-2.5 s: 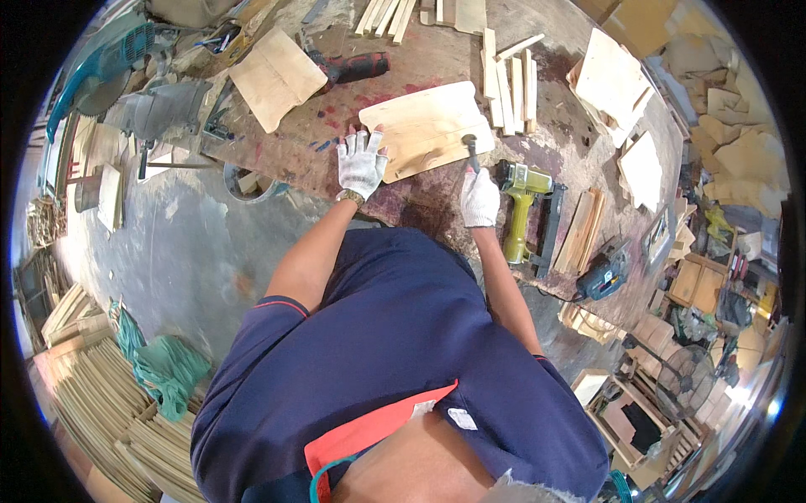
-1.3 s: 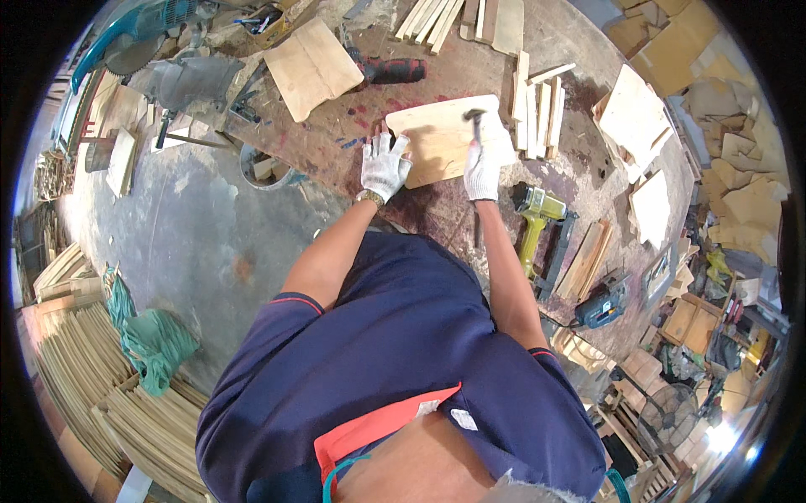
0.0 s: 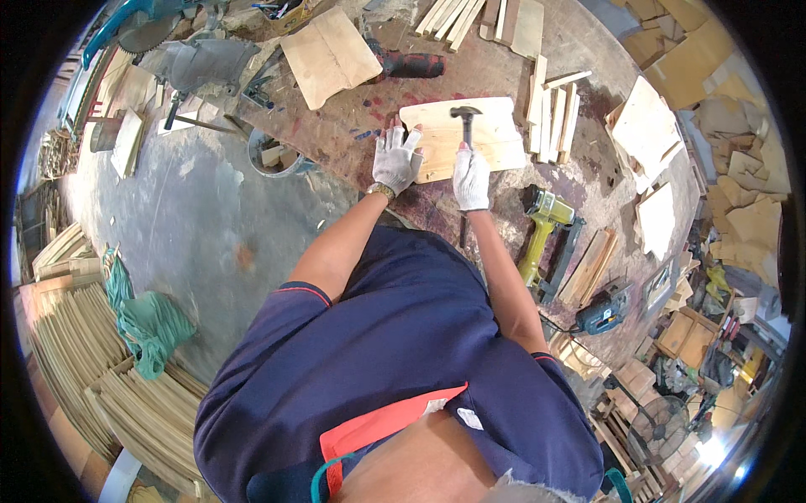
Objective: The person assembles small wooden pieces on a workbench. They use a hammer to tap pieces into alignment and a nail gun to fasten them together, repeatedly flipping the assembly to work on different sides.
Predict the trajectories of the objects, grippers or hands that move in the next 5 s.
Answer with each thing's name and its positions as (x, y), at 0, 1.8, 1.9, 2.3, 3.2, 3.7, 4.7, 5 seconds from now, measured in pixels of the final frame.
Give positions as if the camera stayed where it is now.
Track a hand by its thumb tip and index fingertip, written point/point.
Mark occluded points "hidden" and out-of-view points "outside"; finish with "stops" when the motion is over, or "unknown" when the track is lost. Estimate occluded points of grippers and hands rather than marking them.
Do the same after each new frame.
claw hammer: (466, 161) (524, 144) (528, 139) (506, 145) (495, 137) (480, 136) (446, 128) (444, 132)
right hand: (457, 150)/(455, 162) (522, 123)/(522, 120) (525, 121)/(522, 119) (503, 115)/(506, 111) (488, 116)/(503, 102) (472, 117)/(480, 116) (435, 121)/(440, 135) (433, 129)/(439, 140)

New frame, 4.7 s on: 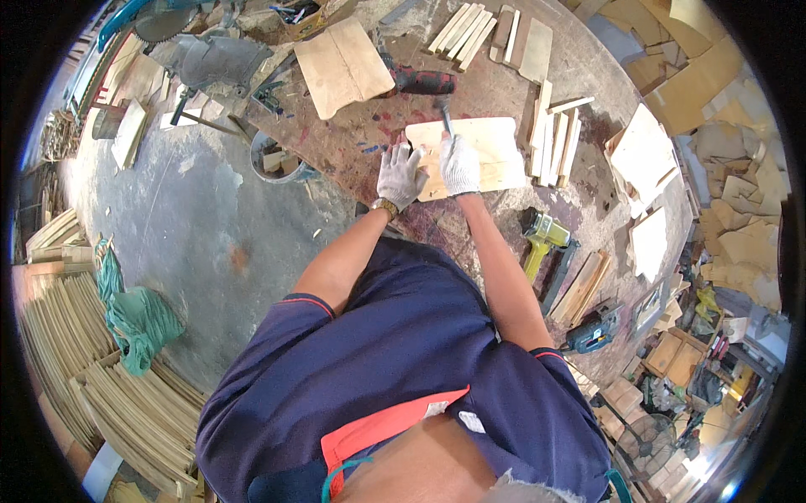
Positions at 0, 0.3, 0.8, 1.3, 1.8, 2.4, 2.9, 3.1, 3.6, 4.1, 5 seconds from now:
claw hammer: (453, 148) (451, 152) (489, 242) (500, 247) (514, 253) (514, 253) (514, 253) (514, 253) (514, 253) (514, 253) hidden
notched wooden panel: (466, 156) (466, 156) (468, 157) (474, 170) (628, 142) (619, 111) stops
notched wooden panel: (343, 67) (343, 67) (343, 67) (343, 67) (343, 67) (340, 66) (384, 63) (422, 119) (461, 171) stops
yellow-green nail gun: (547, 249) (547, 249) (547, 249) (547, 249) (547, 249) (543, 259) (545, 260) (566, 262) stops
pale wooden strip: (540, 113) (540, 113) (540, 113) (540, 113) (540, 113) (540, 113) (540, 113) (540, 113) (540, 114) (460, 174) (456, 172)
left hand: (424, 171)/(419, 147) (420, 173)/(418, 147) (410, 147)/(398, 142) (426, 160)/(429, 156) (383, 162)/(401, 171) (319, 107)/(335, 109) (347, 98)/(343, 96) (352, 116)/(349, 126) (404, 137)/(394, 128) (383, 157)/(376, 149) (405, 163)/(407, 155)
right hand: (441, 140)/(444, 153) (438, 147)/(443, 158) (467, 225)/(474, 230) (480, 197)/(462, 195) (642, 185)/(634, 175) (513, 233)/(534, 226) (531, 258)/(550, 245) (553, 252)/(573, 240) (522, 141)/(539, 142) (493, 201)/(503, 186) (490, 198)/(494, 197)

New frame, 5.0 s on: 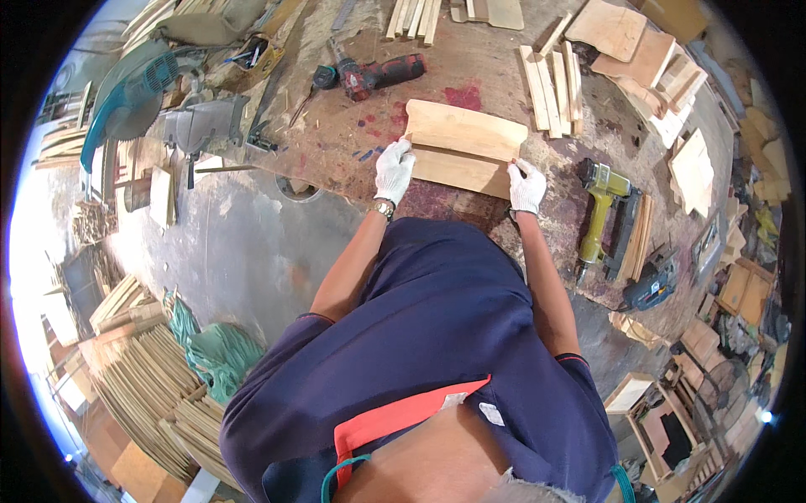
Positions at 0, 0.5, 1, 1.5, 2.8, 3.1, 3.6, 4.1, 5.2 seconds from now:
yellow-green nail gun: (607, 215) (607, 215) (607, 215) (607, 215) (607, 215) (607, 215) (607, 215) (607, 215) (555, 197)
left hand: (409, 155)/(408, 147) (412, 154)/(410, 144) (412, 155)/(410, 146) (409, 152)/(405, 144) (415, 137)/(399, 136) (415, 136)/(399, 138) (415, 135)/(402, 141) (417, 133)/(407, 141) (432, 131)/(409, 135)
right hand: (509, 164)/(513, 161) (509, 163)/(513, 159) (508, 163)/(512, 160) (514, 167)/(518, 161) (515, 164)/(519, 161) (512, 161)/(517, 161) (511, 162)/(517, 161) (576, 191)/(603, 189) (547, 203)/(542, 192)

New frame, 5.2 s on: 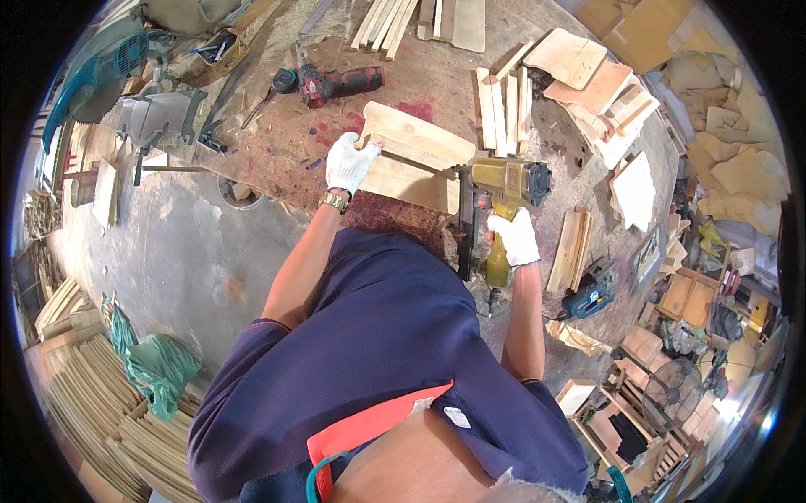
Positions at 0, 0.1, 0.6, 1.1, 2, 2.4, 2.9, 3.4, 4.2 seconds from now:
yellow-green nail gun: (499, 211) (499, 209) (483, 196) (447, 183) (526, 214) (520, 219) stops
brownish wooden strip: (562, 251) (562, 251) (562, 251) (562, 251) (562, 251) (564, 247) (504, 185) (392, 174) (394, 174)
left hand: (382, 144)/(359, 146) (381, 144)/(358, 146) (383, 144)/(360, 149) (368, 166)/(354, 127) (326, 165)/(321, 157) (329, 147)/(325, 139) (320, 170)/(311, 161) (332, 173)/(327, 167) (332, 173)/(334, 166)
right hand: (490, 217)/(485, 207) (490, 217)/(485, 207) (473, 208)/(467, 194) (442, 195)/(436, 179) (510, 212)/(533, 196) (550, 240)/(564, 241) (509, 212)/(514, 206) (430, 191)/(438, 174) (443, 202)/(451, 184)

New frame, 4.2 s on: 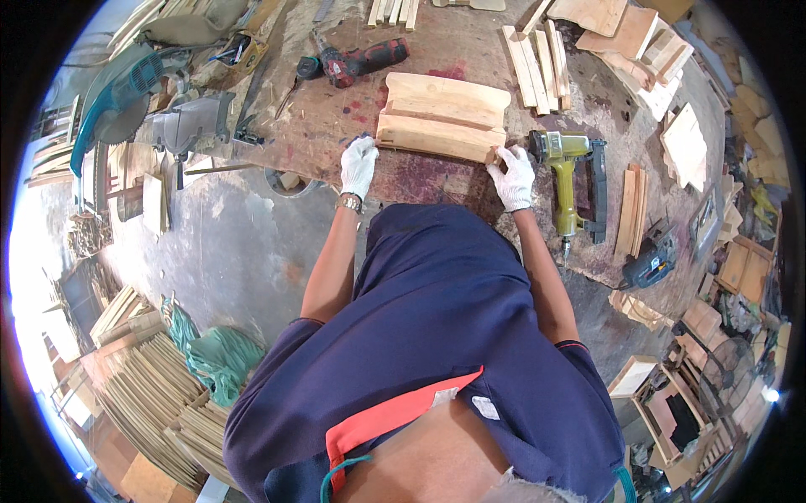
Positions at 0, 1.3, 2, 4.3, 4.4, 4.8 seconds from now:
notched wooden panel: (443, 117) (443, 117) (443, 117) (435, 110) (430, 111) (353, 141)
yellow-green nail gun: (570, 180) (570, 180) (570, 180) (513, 173) (522, 174) (583, 180)
pale wooden strip: (443, 112) (443, 112) (443, 112) (435, 104) (430, 104) (373, 137)
brownish wooden strip: (436, 143) (437, 144) (441, 144) (425, 146) (421, 146) (315, 123)
left hand: (374, 150)/(375, 143) (374, 147)/(374, 143) (397, 130)/(385, 131) (399, 132)/(376, 118) (396, 132)/(371, 116) (399, 106)/(401, 81)
right hand: (491, 167)/(497, 148) (492, 162)/(501, 145) (495, 153)/(500, 149) (506, 184)/(501, 166) (513, 185)/(508, 167) (574, 183)/(593, 162)

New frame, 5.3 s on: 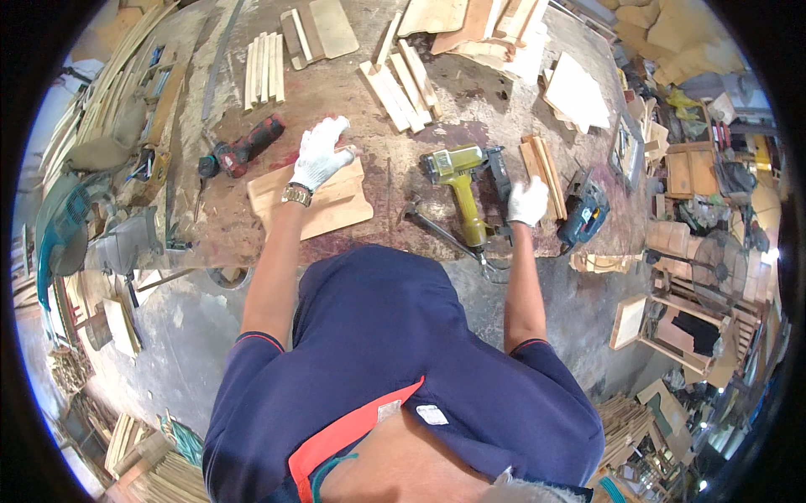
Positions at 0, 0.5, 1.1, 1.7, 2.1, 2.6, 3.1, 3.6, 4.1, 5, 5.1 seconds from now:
pale wooden strip: (320, 195) (309, 199) (297, 201) stops
pale wooden strip: (248, 75) (248, 75) (248, 75) (248, 72) (270, 110) (321, 228) (324, 218) (327, 222) (322, 204) (313, 202) (312, 201)
left hand: (351, 150)/(344, 130) (296, 191)/(289, 190) (255, 116)/(245, 116) (254, 102)/(254, 104) (258, 158)/(261, 151) (294, 236)/(296, 237) (286, 230)/(278, 235) (304, 244)/(293, 244) (288, 221)/(278, 219) (277, 219)/(276, 225) (277, 218)/(276, 224)
right hand: (519, 181)/(533, 181) (409, 116)/(418, 103) (414, 231)/(416, 235) (428, 209)/(425, 214) (417, 181)/(406, 186) (379, 208)/(380, 194) (391, 193)/(392, 190) (387, 185)/(393, 181) (385, 176)/(390, 177) (372, 196)/(372, 184) (372, 196)/(372, 184)

